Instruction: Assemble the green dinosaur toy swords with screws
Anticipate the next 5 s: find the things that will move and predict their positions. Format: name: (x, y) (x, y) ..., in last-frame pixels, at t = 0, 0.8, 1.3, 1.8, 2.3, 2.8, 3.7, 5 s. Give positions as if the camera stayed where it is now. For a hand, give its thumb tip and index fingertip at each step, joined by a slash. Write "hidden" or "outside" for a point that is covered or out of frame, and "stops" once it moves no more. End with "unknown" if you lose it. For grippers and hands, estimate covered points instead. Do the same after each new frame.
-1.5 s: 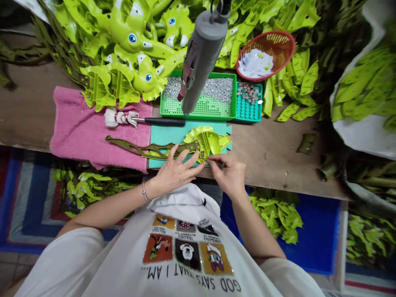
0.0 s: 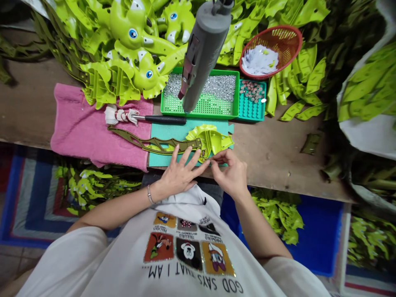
green dinosaur head shell, hollow half: (208, 139) (208, 140) (208, 139) (208, 141) (208, 141) (208, 141) (208, 141) (209, 126)
dark olive openwork blade: (154, 145) (156, 146) (152, 144) (153, 146) (155, 147) (157, 148) (155, 146) (136, 140)
green dinosaur head shell with blue eye: hidden hidden hidden hidden hidden hidden outside (208, 141)
left hand: (196, 182)/(210, 162) (193, 170)/(205, 162) (198, 174)/(207, 160) (198, 174)/(209, 160) (194, 174)/(208, 160) (195, 175)/(208, 161) (195, 175)/(208, 161) (179, 153)/(179, 139)
right hand: (212, 161)/(213, 161) (210, 163)/(207, 167) (215, 158)/(207, 161) (229, 51)/(227, 41) (192, 43)/(181, 21) (191, 39)/(183, 22) (287, 35)/(295, 28) (232, 148)/(230, 137)

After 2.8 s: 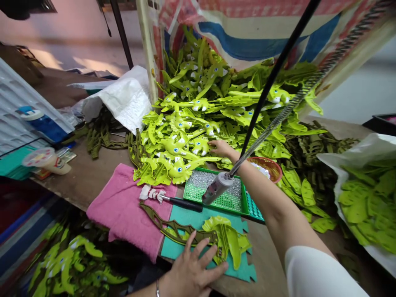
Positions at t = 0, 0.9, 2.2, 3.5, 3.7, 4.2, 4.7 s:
green dinosaur head shell, hollow half: (226, 238) (226, 238) (227, 220) hidden hidden hidden hidden
dark olive openwork blade: (174, 229) (174, 226) (164, 220) stops
green dinosaur head shell with blue eye: hidden (259, 154) (226, 237) (225, 238) (225, 238) (228, 232) (213, 230)
left hand: (211, 284)/(227, 265) (211, 283)/(227, 265) (197, 243)/(199, 227) (208, 244)/(210, 231) (208, 245)/(210, 233) (209, 242)/(211, 222) (182, 224)/(184, 206)
right hand: (211, 152)/(206, 144) (272, 171)/(276, 167) (252, 254)/(248, 238) (248, 245)/(244, 230) (242, 238)/(242, 236) (235, 264)/(236, 241) (228, 247)/(223, 232)

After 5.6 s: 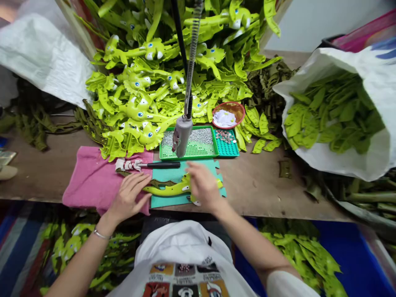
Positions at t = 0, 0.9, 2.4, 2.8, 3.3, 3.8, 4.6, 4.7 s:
green dinosaur head shell with blue eye: (185, 186) (198, 184) (199, 180) (200, 180) (201, 182) (191, 187) stops
second dark olive openwork blade: hidden hidden hidden (374, 135) (295, 154) (251, 158) (259, 165) (258, 165)
left hand: (150, 192)/(155, 178) (195, 203)/(187, 172) (200, 195)/(193, 168) (203, 198)/(193, 167) (204, 199)/(197, 169) (191, 203)/(190, 178) stops
right hand: (194, 175)/(181, 170) (240, 136)/(235, 134) (276, 118)/(275, 121) outside/(395, 122) (256, 168)/(254, 164) (223, 175)/(211, 176) (211, 180)/(208, 181) (210, 183)/(207, 181)

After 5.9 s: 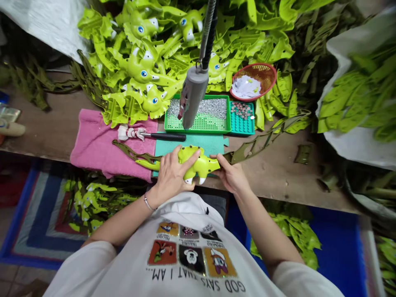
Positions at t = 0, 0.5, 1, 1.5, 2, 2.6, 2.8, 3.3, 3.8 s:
dark olive openwork blade: (141, 158) (140, 156) (133, 140) (126, 132) (113, 134) (110, 135) (103, 131) (109, 133) (126, 139)
green dinosaur head shell with blue eye: (195, 163) (194, 162) (187, 157) (176, 160) (177, 158) (166, 159) (158, 160) (157, 162) (162, 157)
second dark olive openwork blade: (264, 139) (261, 138) (259, 143) (257, 159) (256, 147) (229, 160) (226, 162) (233, 159) (221, 156)
small dark olive handle cover: (303, 154) (303, 154) (303, 154) (303, 154) (305, 141) (194, 168) (185, 169) (180, 168) (196, 162)
left hand: (194, 178)/(199, 151) (191, 177)/(198, 151) (182, 186)/(170, 171) (178, 169)/(177, 157) (178, 172)/(176, 163) (174, 174)/(173, 157) (180, 172)/(173, 161) (176, 176)/(178, 171) (198, 167)/(200, 151)
right hand: (217, 154)/(212, 157) (217, 156)/(210, 157) (208, 160)/(210, 151) (251, 151)/(251, 150) (273, 143)/(296, 125) (193, 174)/(194, 164) (187, 177)/(185, 168) (185, 175)/(185, 166) (246, 131)/(242, 131)

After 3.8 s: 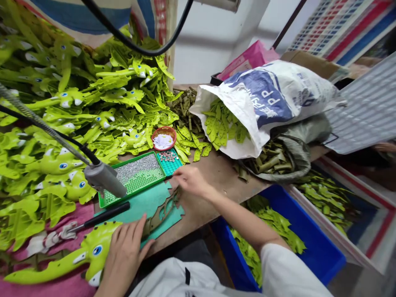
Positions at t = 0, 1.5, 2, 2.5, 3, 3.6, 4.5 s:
dark olive openwork blade: (34, 262) (23, 274) (27, 274) (28, 277) (30, 275) (19, 276) (24, 269)
green dinosaur head shell with blue eye: (100, 249) (90, 257) (92, 255) (96, 256) (98, 254) (99, 255) (95, 249)
second dark olive openwork blade: (166, 207) (171, 197) (174, 194) (174, 199) (174, 199) (173, 199) (170, 202)
left hand: (148, 232)/(145, 214) (158, 235)/(148, 226) (155, 233)/(148, 225) (162, 243)/(151, 218) (163, 240)/(153, 218) (154, 234)/(152, 223) (156, 219)/(151, 231)
right hand: (175, 176)/(172, 177) (160, 226)/(156, 233) (161, 228)/(162, 201) (162, 230)/(163, 214) (163, 228)/(161, 211) (160, 218)/(165, 203) (202, 163)/(197, 155)

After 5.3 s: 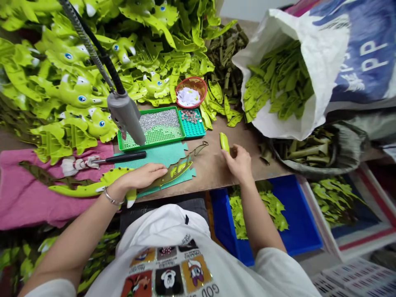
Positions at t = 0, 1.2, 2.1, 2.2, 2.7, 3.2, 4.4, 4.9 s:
dark olive openwork blade: (59, 180) (49, 189) (49, 189) (49, 186) (48, 189) (24, 193) (59, 196) (67, 188)
green dinosaur head shell with blue eye: (116, 181) (113, 184) (110, 183) (112, 182) (114, 184) (96, 184) (141, 186) (144, 180)
second dark olive openwork blade: (183, 163) (188, 159) (185, 159) (186, 157) (186, 158) (184, 163) (192, 154) (188, 152)
small dark olive handle cover: hidden (150, 186) hidden hidden hidden hidden (168, 179) (171, 171)
second small curved lime green blade panel: (225, 144) (167, 179) (176, 173) (177, 172) (174, 174) (181, 167) (189, 163) (185, 162)
left hand: (169, 170)/(162, 179) (170, 164)/(168, 181) (169, 187)/(163, 182) (170, 186)/(163, 182) (165, 189)/(167, 174) (146, 185)/(154, 158) (124, 195)/(128, 174) (128, 190)/(133, 167)
right hand: (223, 150)/(231, 144) (178, 180)/(165, 176) (188, 167)/(197, 150) (192, 161)/(199, 153) (186, 163)/(189, 166) (157, 183)/(147, 177) (180, 178)/(172, 171) (167, 127)/(160, 126)

